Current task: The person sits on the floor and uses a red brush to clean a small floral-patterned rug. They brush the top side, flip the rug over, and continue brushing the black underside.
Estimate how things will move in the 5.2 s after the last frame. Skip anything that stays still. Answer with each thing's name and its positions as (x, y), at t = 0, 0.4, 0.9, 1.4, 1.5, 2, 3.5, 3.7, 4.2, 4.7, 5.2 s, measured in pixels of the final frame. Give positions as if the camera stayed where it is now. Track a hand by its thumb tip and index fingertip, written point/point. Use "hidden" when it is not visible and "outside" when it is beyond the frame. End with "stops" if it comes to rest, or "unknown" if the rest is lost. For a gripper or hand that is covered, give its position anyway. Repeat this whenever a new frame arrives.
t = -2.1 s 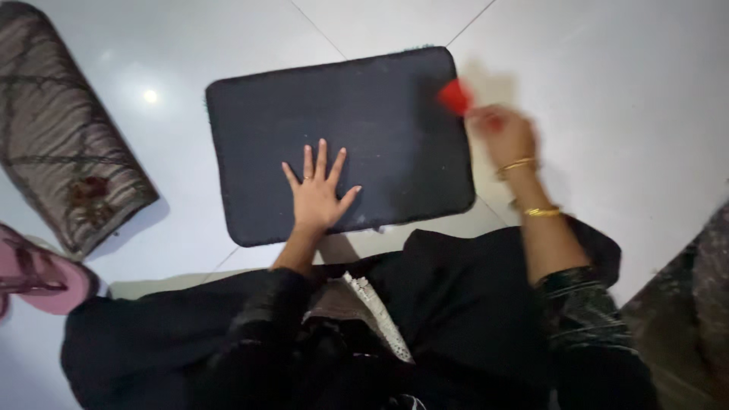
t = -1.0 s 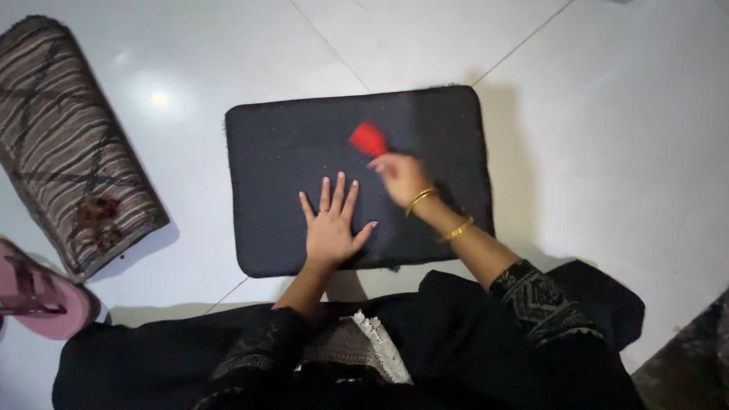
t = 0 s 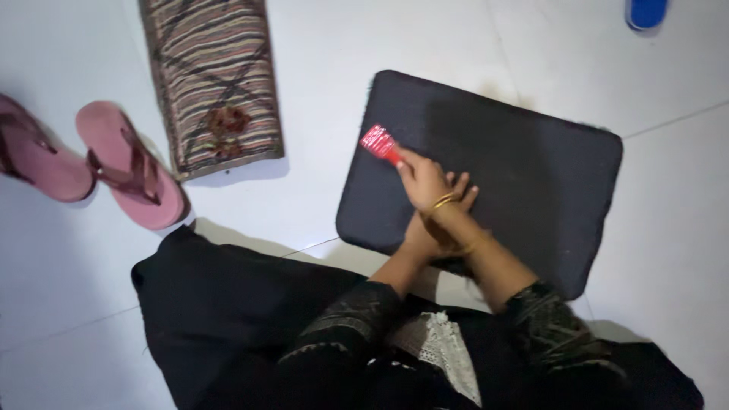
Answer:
small red brush: (390, 151) (440, 104) (425, 158) (418, 203) (382, 229) (435, 221) (480, 225) (412, 221) (468, 183) (492, 167) (457, 158)
left hand: (479, 237)/(474, 191) (405, 253)/(392, 195) (356, 238)/(338, 189) (346, 216)/(340, 194) (345, 214)/(339, 195) (343, 208)/(335, 201) (345, 211)/(333, 203) (346, 211)/(334, 205) (345, 203)/(339, 202) (348, 202)/(340, 203) (356, 193)/(351, 188)
right hand: (408, 160)/(405, 146) (446, 117)/(449, 102) (416, 173)/(417, 164) (415, 210)/(415, 203) (395, 236)/(393, 227) (437, 231)/(435, 223) (464, 237)/(468, 226) (429, 236)/(432, 219) (454, 204)/(463, 191) (460, 175)/(472, 159) (443, 179)/(455, 157)

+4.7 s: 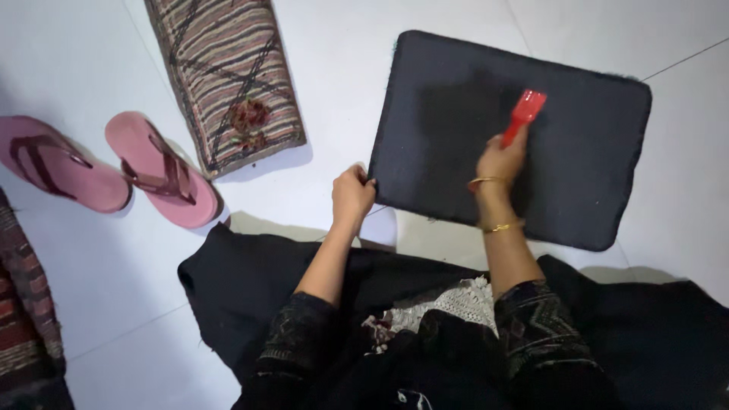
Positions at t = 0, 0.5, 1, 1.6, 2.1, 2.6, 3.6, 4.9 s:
small red brush: (521, 120) (480, 117) (408, 114) (468, 27) (387, 86) (408, 92) (517, 64) (550, 68)
left hand: (372, 182)/(365, 184) (379, 171)/(373, 167) (421, 190)/(406, 147) (424, 191)/(408, 148) (423, 192)/(406, 149) (420, 190)/(404, 147) stops
right hand: (486, 134)/(497, 114) (468, 142)/(478, 116) (422, 136)/(419, 115) (456, 50)/(456, 31) (413, 87)/(406, 72) (435, 99)/(431, 81) (501, 86)/(502, 74) (526, 96)/(526, 84)

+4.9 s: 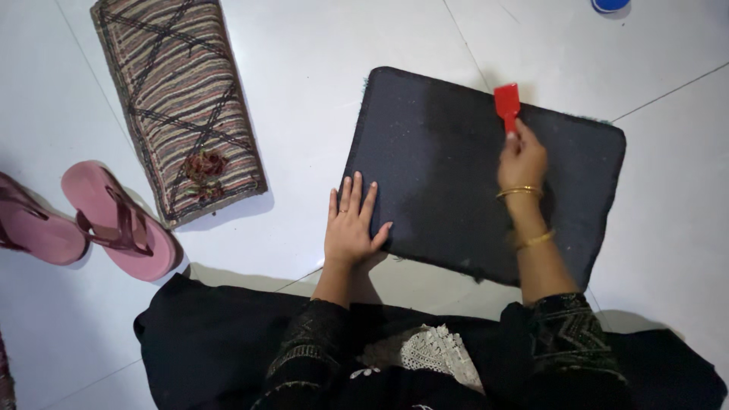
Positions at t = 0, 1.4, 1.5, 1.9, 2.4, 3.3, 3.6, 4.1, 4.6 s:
small red brush: (509, 115) (452, 149) (398, 186) (539, 125) (518, 140) (440, 174) (442, 179) (390, 201) (411, 215)
left hand: (388, 223)/(373, 183) (390, 223)/(375, 183) (389, 223)/(374, 183) (389, 223)/(372, 183) (388, 222)/(371, 182) (387, 220)/(371, 180) (384, 220)/(368, 178) (382, 219)/(360, 176) (381, 218)/(358, 175)
right hand: (489, 139)/(489, 127) (453, 172)/(456, 155) (422, 192)/(422, 176) (531, 142)/(529, 132) (549, 152)/(550, 145) (466, 187)/(470, 174) (450, 199)/(452, 189) (414, 208)/(416, 194) (434, 227)/(435, 214)

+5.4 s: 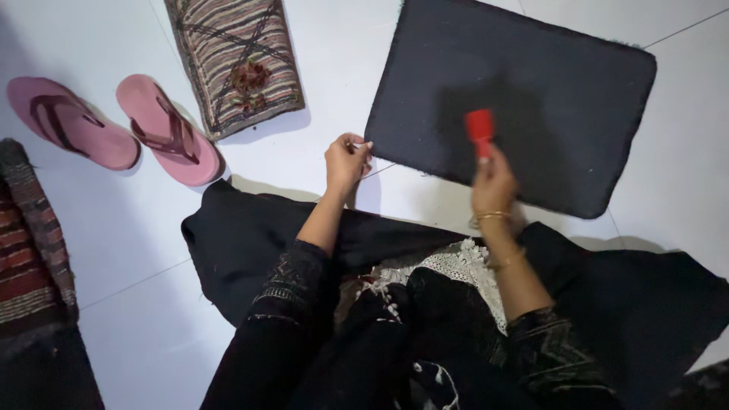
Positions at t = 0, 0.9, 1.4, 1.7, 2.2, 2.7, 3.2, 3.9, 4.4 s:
small red brush: (482, 139) (550, 168) (558, 173) (673, 149) (609, 166) (606, 168) (633, 151) (651, 139) (669, 127)
left hand: (367, 142)/(363, 146) (420, 182)/(419, 146) (479, 163)/(476, 121) (491, 155)/(492, 116) (488, 154)/(489, 117) (572, 177)/(578, 118) (584, 181)/(593, 118) (577, 180)/(586, 117) (578, 180)/(587, 115)
right hand: (471, 162)/(474, 148) (527, 184)/(534, 172) (568, 187)/(564, 177) (656, 165)/(657, 154) (642, 177)/(646, 163) (624, 186)/(615, 160) (639, 160)/(634, 166) (638, 162)/(623, 151) (647, 155)/(636, 152)

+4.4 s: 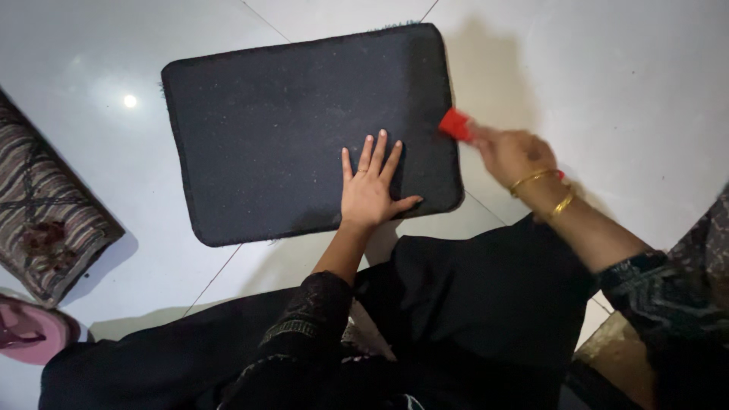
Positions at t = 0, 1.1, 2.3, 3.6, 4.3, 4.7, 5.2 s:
small red brush: (468, 132) (449, 183) (420, 158) (424, 126) (413, 75) (412, 33) (348, 56)
left hand: (418, 203)/(398, 142) (380, 217)/(358, 151) (367, 227)/(338, 166) (370, 227)/(341, 164) (371, 227)/(340, 165) (372, 228)/(340, 165) (366, 221)/(339, 161)
right hand: (460, 164)/(456, 160) (454, 197)/(448, 189) (410, 175)/(415, 176) (425, 138)/(428, 129) (411, 89)/(413, 79) (397, 48)/(403, 39) (374, 63)/(376, 51)

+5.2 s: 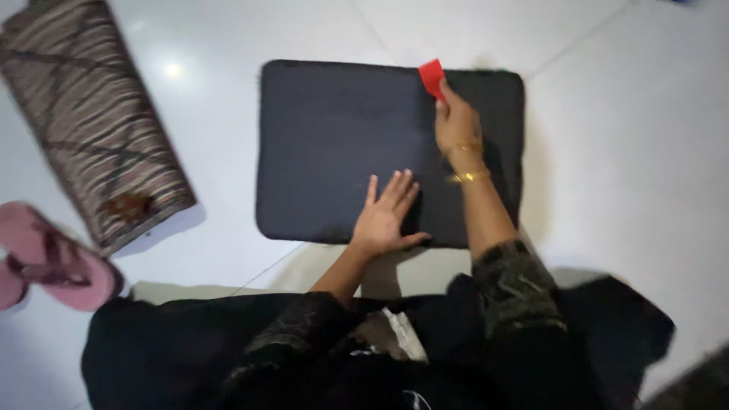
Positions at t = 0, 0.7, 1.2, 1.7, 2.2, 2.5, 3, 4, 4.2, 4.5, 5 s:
small red brush: (436, 88) (420, 84) (332, 86) (334, 59) (317, 118) (334, 116) (327, 194) (453, 238) (419, 235) (483, 229) (504, 222)
left hand: (424, 238)/(412, 178) (330, 233)/(304, 177) (317, 239)/(297, 180) (315, 238)/(298, 181) (312, 229)/(291, 184) (307, 228)/(288, 194) (292, 216)/(292, 204) (342, 223)/(332, 192) stops
right hand: (459, 98)/(462, 88) (422, 95)/(422, 98) (348, 91)/(349, 92) (326, 79)/(324, 69) (328, 127)/(326, 116) (332, 129)/(330, 116) (344, 199)/(340, 186) (463, 249)/(458, 238) (431, 250)/(427, 236) (490, 238)/(485, 228) (514, 230)/(509, 219)

